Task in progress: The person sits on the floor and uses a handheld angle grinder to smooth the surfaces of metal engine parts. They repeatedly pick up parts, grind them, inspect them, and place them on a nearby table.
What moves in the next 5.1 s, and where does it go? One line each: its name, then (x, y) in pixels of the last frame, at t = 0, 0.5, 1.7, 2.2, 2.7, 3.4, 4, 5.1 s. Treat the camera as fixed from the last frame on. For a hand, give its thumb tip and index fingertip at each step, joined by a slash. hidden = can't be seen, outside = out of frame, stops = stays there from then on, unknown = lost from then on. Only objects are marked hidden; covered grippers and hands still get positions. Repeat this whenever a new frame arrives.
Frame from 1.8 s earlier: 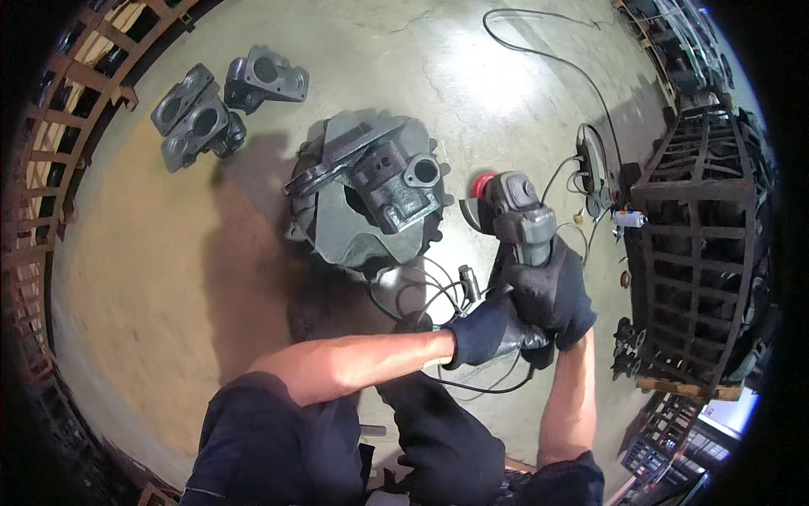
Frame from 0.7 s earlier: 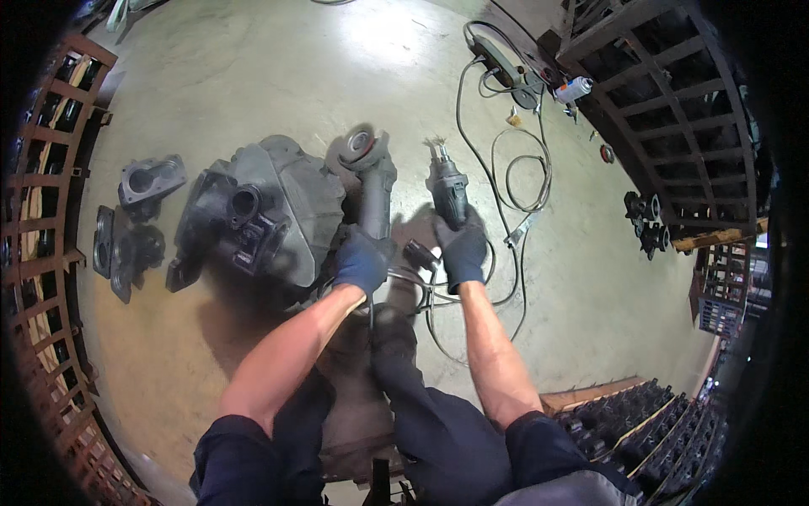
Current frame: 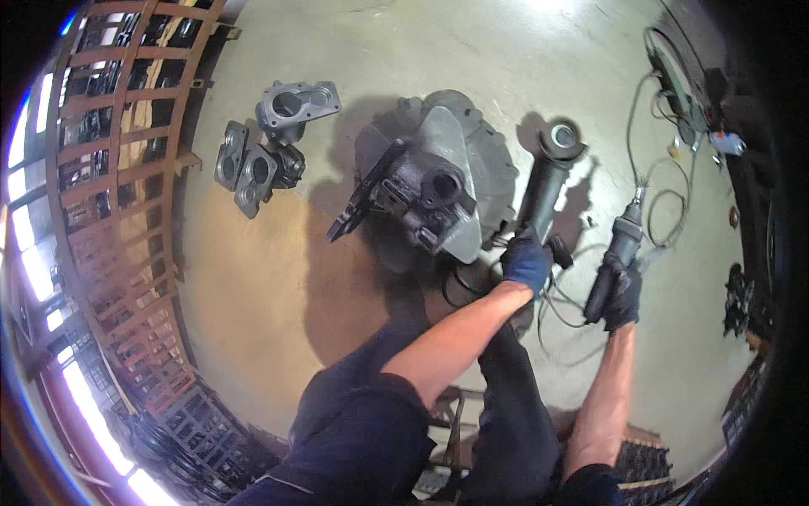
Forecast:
straight die grinder: (618, 253) (588, 363) (404, 314) (414, 302) (416, 294) (414, 299) (414, 291) (411, 291)
left hand: (544, 249)/(533, 237) (567, 459)/(538, 413) (379, 371)/(401, 371) (394, 336)/(415, 360) (417, 351)/(426, 359) (405, 352)/(420, 364) (410, 332)/(424, 352) (402, 349)/(415, 346)
right hand: (610, 259)/(607, 260) (581, 416)/(555, 386) (464, 255)/(408, 251) (465, 236)/(410, 243) (466, 230)/(414, 238) (469, 231)/(407, 238) stops

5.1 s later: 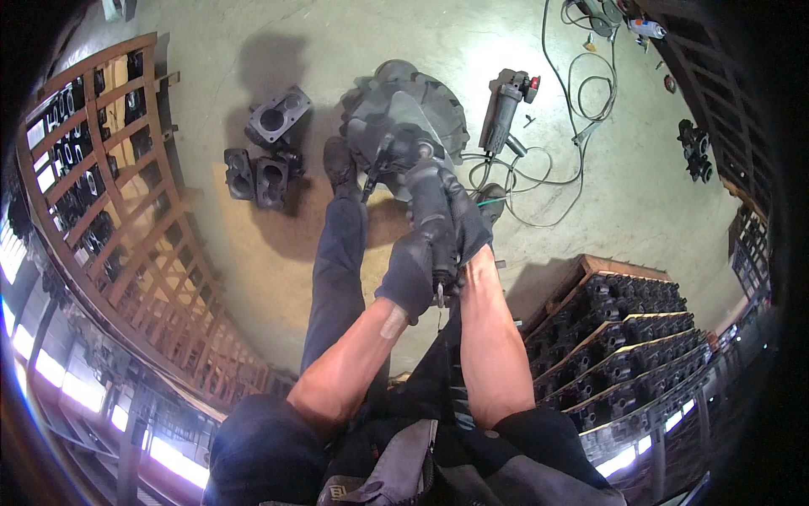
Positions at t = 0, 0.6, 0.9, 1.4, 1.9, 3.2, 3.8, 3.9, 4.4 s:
straight die grinder: (431, 213) (522, 225) (561, 190) (544, 136) (540, 135) (539, 142) stops
dark cast metal housing: (397, 156) (397, 156) (397, 156) (407, 154) (421, 200) (414, 149) (418, 149) (419, 146) (414, 150)
small cylindrical metal hand tool: (516, 147) (516, 147) (516, 147) (516, 147) (516, 147) (460, 169) (414, 164) (414, 166) (416, 158)
left hand: (440, 243)/(446, 239) (527, 277)/(511, 258) (463, 190)/(445, 172) (392, 145)/(390, 131) (428, 197)/(415, 191) (384, 134)/(383, 129) (384, 128)/(382, 124) (386, 129)/(381, 124) (384, 133)/(383, 132)
right hand: (450, 171)/(418, 185) (538, 217)/(509, 214) (556, 185)/(555, 177) (543, 127)/(541, 129) (543, 135)/(555, 132) (476, 175)/(471, 149) (423, 163)/(408, 150) (424, 164)/(407, 151) (427, 158)/(411, 142)

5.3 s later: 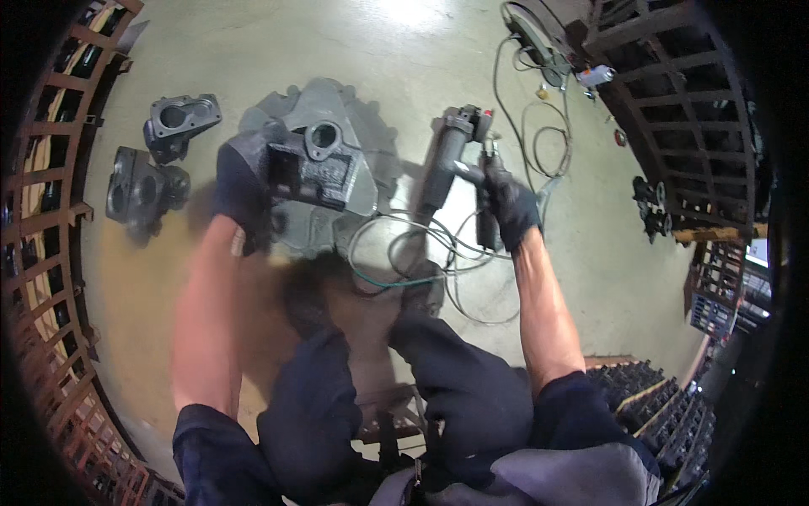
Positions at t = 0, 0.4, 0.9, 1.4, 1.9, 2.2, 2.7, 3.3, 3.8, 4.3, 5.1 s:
dark cast metal housing: (307, 167) (325, 193) hidden hidden hidden hidden hidden hidden hidden hidden hidden
small cylindrical metal hand tool: (469, 172) (458, 197) (458, 197) (458, 197) (458, 197) (458, 197) (458, 197) hidden hidden hidden hidden
left hand: (289, 145)/(293, 141) (287, 171)/(301, 169) unknown
right hand: (492, 168)/(484, 186) (463, 215)/(460, 222) unknown

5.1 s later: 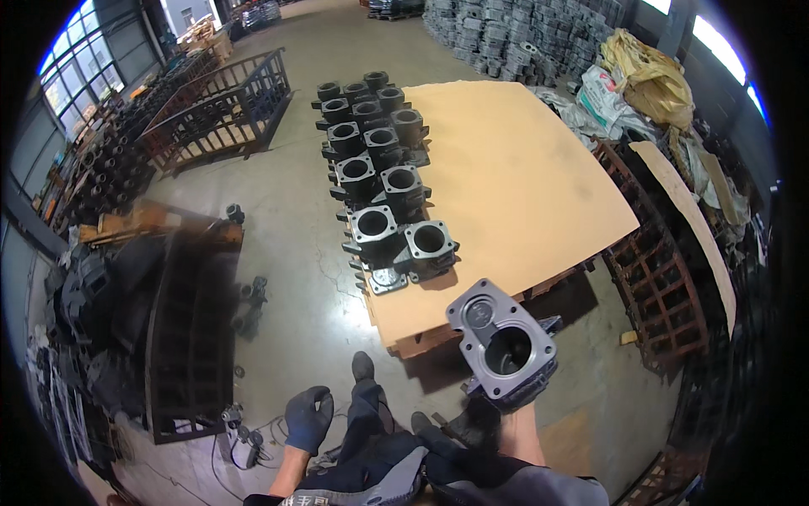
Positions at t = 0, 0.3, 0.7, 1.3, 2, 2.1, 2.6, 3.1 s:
dark cast metal housing: (503, 344) (514, 278) (528, 225) (490, 194) (463, 190) (465, 193) (477, 117) (466, 172)
left hand: (326, 397)/(326, 392) (305, 330)/(307, 324) (301, 280)/(304, 276) (231, 303)/(230, 305) (236, 293)/(235, 293) (239, 285)/(239, 285) (334, 131)/(343, 124) (302, 169)/(307, 166)
right hand: (487, 347)/(504, 325) (502, 293)/(515, 278) (535, 246)/(537, 233) (517, 210)/(520, 215) (487, 205)/(488, 211) (489, 206)/(495, 213) (499, 138)/(497, 142) (488, 187)/(498, 194)

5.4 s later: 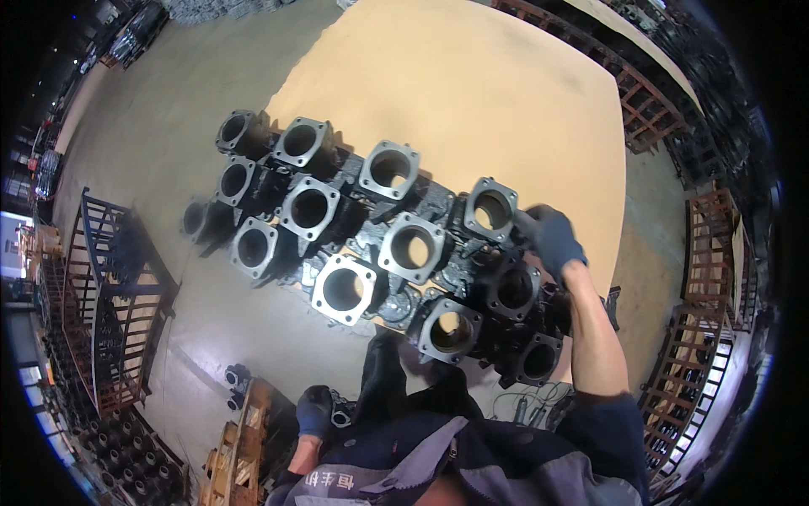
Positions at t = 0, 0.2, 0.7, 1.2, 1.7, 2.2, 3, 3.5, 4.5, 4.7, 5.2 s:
left hand: (327, 395)/(324, 392) (305, 406)/(304, 404) (309, 365)/(306, 365) (309, 368)/(307, 367) (307, 373)/(306, 376) (273, 385)/(272, 384) (230, 330)/(230, 332) (230, 320)/(230, 323) (255, 371)/(254, 373) (256, 376)/(253, 372) (246, 360)/(244, 359)
right hand: (522, 214)/(525, 223) (577, 255)/(576, 256) (578, 343)/(574, 347) (572, 346)/(572, 345) (564, 341)/(566, 341) (551, 373)/(550, 375) (480, 424)/(478, 429) (449, 449)/(448, 448) (465, 461)/(464, 459) (466, 454)/(465, 453) (465, 427)/(465, 428)

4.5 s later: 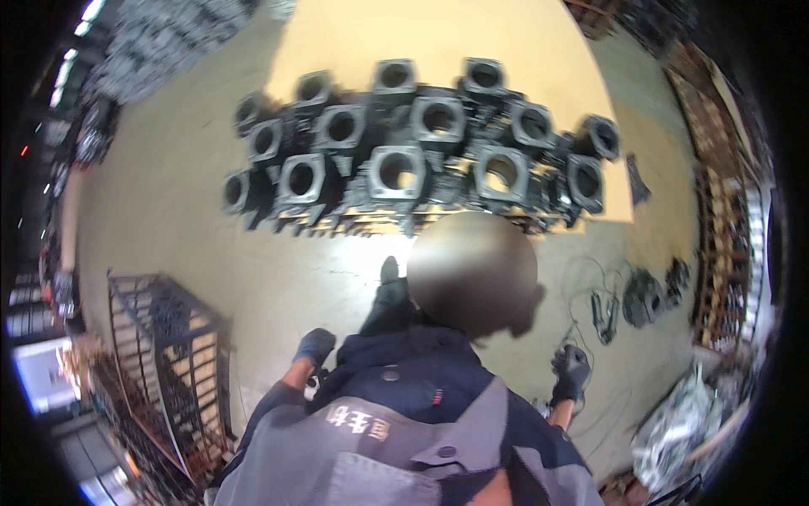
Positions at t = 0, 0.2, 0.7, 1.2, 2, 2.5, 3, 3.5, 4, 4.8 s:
left hand: (333, 339)/(332, 343) (335, 345)/(331, 344) (320, 333)/(318, 335) (305, 330)/(303, 332) (413, 280)/(409, 280) (515, 269)/(509, 269) (585, 205)/(578, 203) (633, 176)/(627, 170) (692, 255)/(695, 257) (671, 281)/(671, 278)
right hand: (568, 347)/(566, 347) (567, 336)/(565, 338) (556, 300)/(556, 302) (529, 305)/(527, 309) (564, 372)/(553, 378) (631, 357)/(620, 363) (669, 334)/(660, 339) (691, 310)/(685, 312) (650, 300)/(645, 297) (602, 316)/(597, 317)

